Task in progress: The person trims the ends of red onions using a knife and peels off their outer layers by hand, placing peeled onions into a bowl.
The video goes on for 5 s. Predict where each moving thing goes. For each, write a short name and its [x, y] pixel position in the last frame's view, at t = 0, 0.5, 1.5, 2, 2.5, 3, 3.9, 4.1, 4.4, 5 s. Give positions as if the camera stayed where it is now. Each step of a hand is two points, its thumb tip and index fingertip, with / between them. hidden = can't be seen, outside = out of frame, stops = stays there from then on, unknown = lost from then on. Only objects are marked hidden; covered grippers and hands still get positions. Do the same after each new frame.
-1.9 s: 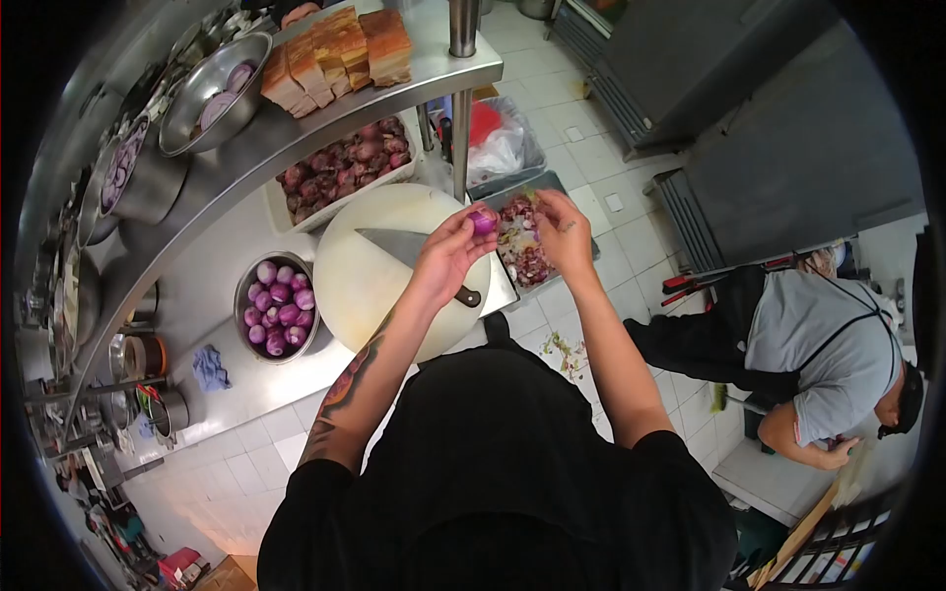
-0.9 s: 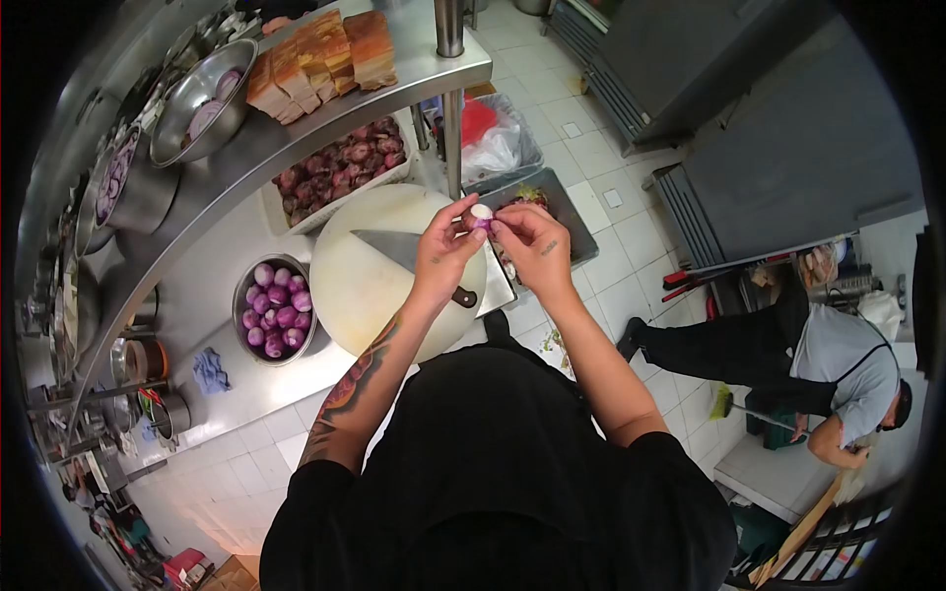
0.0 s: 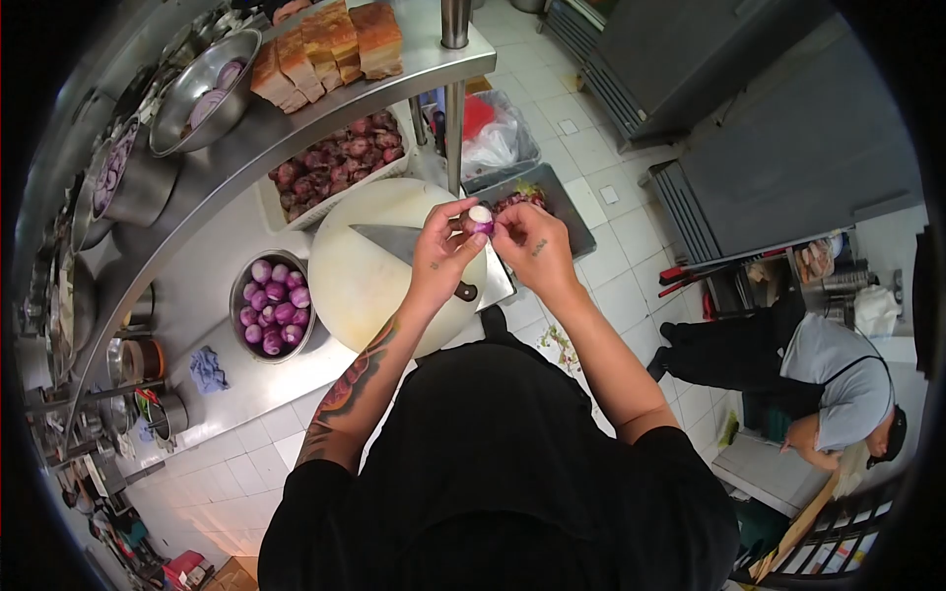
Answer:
small red onion: [479, 220] [474, 219] [486, 215] [468, 222] [458, 238] [478, 234] [497, 239] [491, 240] [484, 241] [478, 235]
left hand: [485, 233]/[475, 196] [466, 215]/[471, 194] [473, 207]/[481, 203] [460, 217]/[462, 208] [441, 232]/[455, 218] [461, 228]/[479, 214] [505, 248]/[495, 209] [499, 250]/[490, 211] [491, 253]/[484, 210] [488, 247]/[475, 208]
right hand: [500, 225]/[504, 216] [502, 212]/[499, 207] [502, 215]/[506, 205] [483, 222]/[484, 209] [482, 230]/[480, 215] [526, 213]/[521, 200] [519, 240]/[518, 229] [513, 244]/[512, 234] [504, 241]/[502, 238] [501, 237]/[499, 230]

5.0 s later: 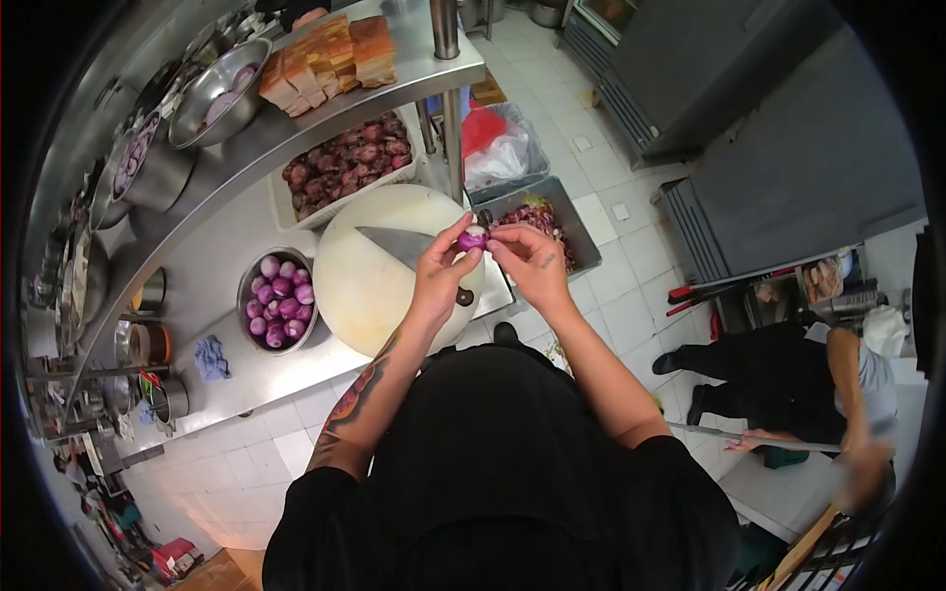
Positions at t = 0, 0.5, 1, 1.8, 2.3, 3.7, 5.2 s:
small red onion: [473, 239] [489, 233] [495, 227] [507, 220] [492, 227] [483, 242] [437, 229]
left hand: [482, 252]/[472, 213] [498, 246]/[490, 205] [503, 240]/[497, 200] [510, 234]/[509, 192] [495, 238]/[498, 196] [482, 242]/[488, 209] [415, 216]/[450, 207]
right hand: [495, 241]/[494, 235] [510, 235]/[512, 227] [513, 229]/[518, 222] [522, 218]/[523, 194] [514, 228]/[514, 219] [502, 241]/[506, 233] [542, 214]/[544, 199]

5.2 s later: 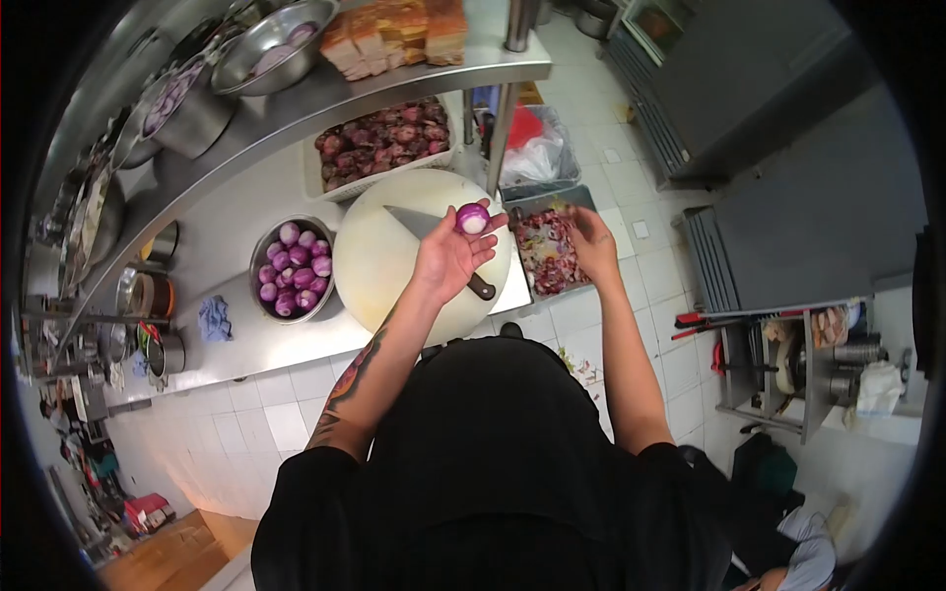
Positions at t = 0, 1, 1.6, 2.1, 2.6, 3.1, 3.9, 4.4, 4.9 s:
chef's knife with dark handle: [427, 236] [427, 236] [427, 236] [427, 236] [427, 236] [429, 242] [427, 247] [428, 249] [507, 257]
left hand: [452, 202]/[488, 199] [251, 279]/[265, 261] [317, 300]/[292, 290] [327, 259]/[308, 248] [370, 245]/[365, 228] [350, 152]/[347, 142] [383, 138]/[372, 134] [390, 144]/[380, 129] [366, 136]/[373, 133]
right hand: [573, 221]/[577, 206] [493, 278]/[489, 267] [477, 280]/[475, 268] [488, 296]/[481, 273] [468, 289]/[462, 256] [452, 287]/[442, 254] [441, 293]/[439, 261] [443, 297]/[440, 266] [530, 299]/[529, 272]

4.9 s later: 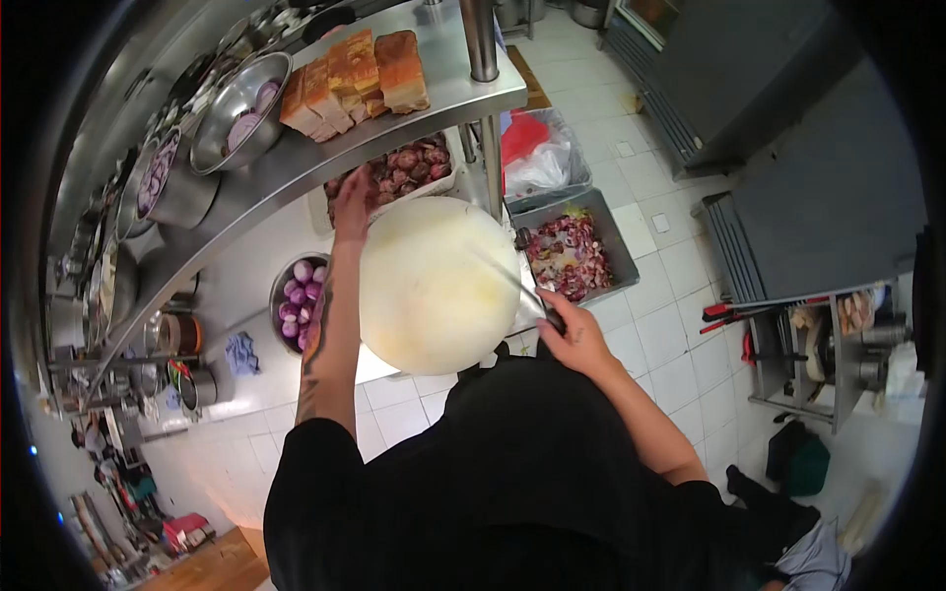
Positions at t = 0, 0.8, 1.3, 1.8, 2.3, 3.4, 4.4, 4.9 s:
small red onion: hidden [533, 282] [544, 286] [554, 283] [535, 269] [554, 286] [471, 300] [406, 278]
chef's knife with dark handle: [514, 284] [534, 297] [542, 299] [597, 310] [577, 286] [612, 319] [498, 278] [458, 258]
left hand: [363, 171]/[370, 166] [533, 287]/[530, 267] [545, 289]/[546, 275] [555, 282]/[553, 266] [520, 264]/[538, 259] [548, 274]/[556, 276] [466, 310]/[468, 287] [403, 285]/[408, 258]
right hand: [540, 326]/[538, 297] [563, 328]/[565, 298] [565, 336]/[573, 302] [610, 338]/[609, 327] [589, 323]/[592, 302] [614, 348]/[616, 346] [515, 314]/[524, 326] [471, 289]/[472, 264]

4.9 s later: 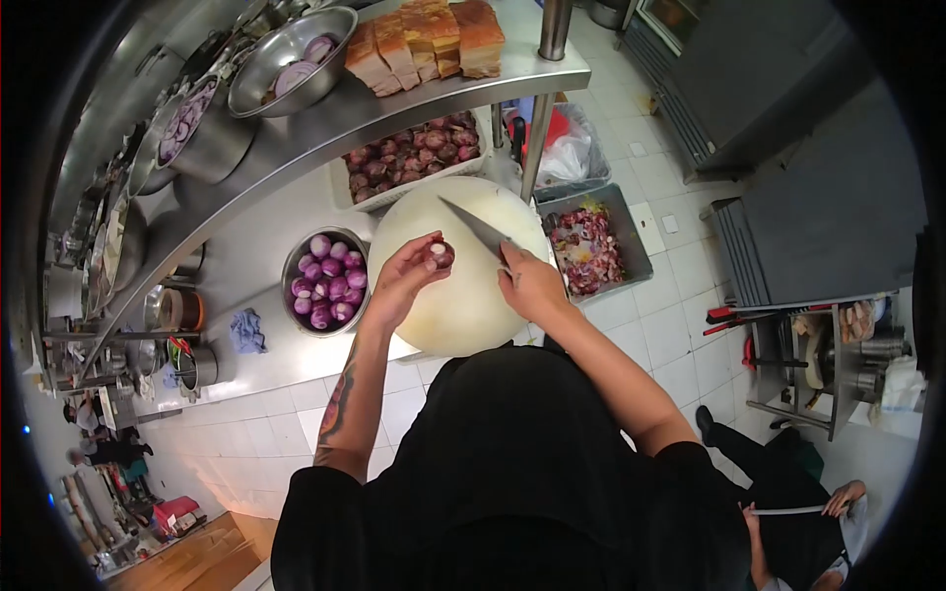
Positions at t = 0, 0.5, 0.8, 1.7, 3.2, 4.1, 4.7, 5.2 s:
small red onion: [439, 254] [501, 246] [547, 245] [582, 240] [581, 222] [582, 243] [570, 251] [564, 266]
left hand: [436, 261]/[441, 234] [498, 255]/[499, 216] [547, 257]/[555, 219] [584, 249]/[587, 216] [571, 217]/[581, 207] [569, 227]/[580, 230] [554, 231]/[568, 241] [553, 247]/[565, 258]
right hand: [503, 269]/[504, 245] [522, 251]/[524, 237] [567, 254]/[569, 248] [605, 242]/[607, 239] [629, 230]/[625, 212] [596, 246]/[597, 234] [584, 256]/[584, 242] [584, 267]/[582, 259]

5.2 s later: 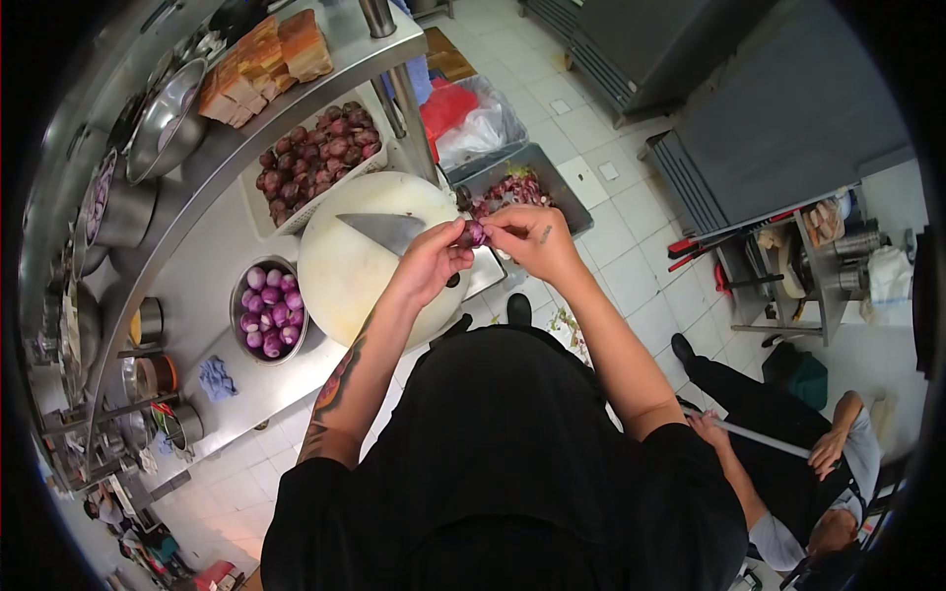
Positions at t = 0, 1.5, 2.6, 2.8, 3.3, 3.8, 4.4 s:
small red onion: [470, 233] [485, 200] [476, 198] [470, 201] [476, 192] [476, 198] [440, 215]
left hand: [455, 217]/[472, 225] [473, 196]/[483, 176] [478, 196]/[480, 170] [481, 195]/[479, 171] [470, 192]/[478, 169] [480, 207]/[479, 170] [413, 209]/[449, 205]
right hand: [488, 229]/[486, 221] [510, 187]/[507, 176] [494, 199]/[492, 188] [493, 203]/[491, 193] [541, 164]/[546, 150] [497, 194]/[497, 184] [521, 200]/[515, 179]

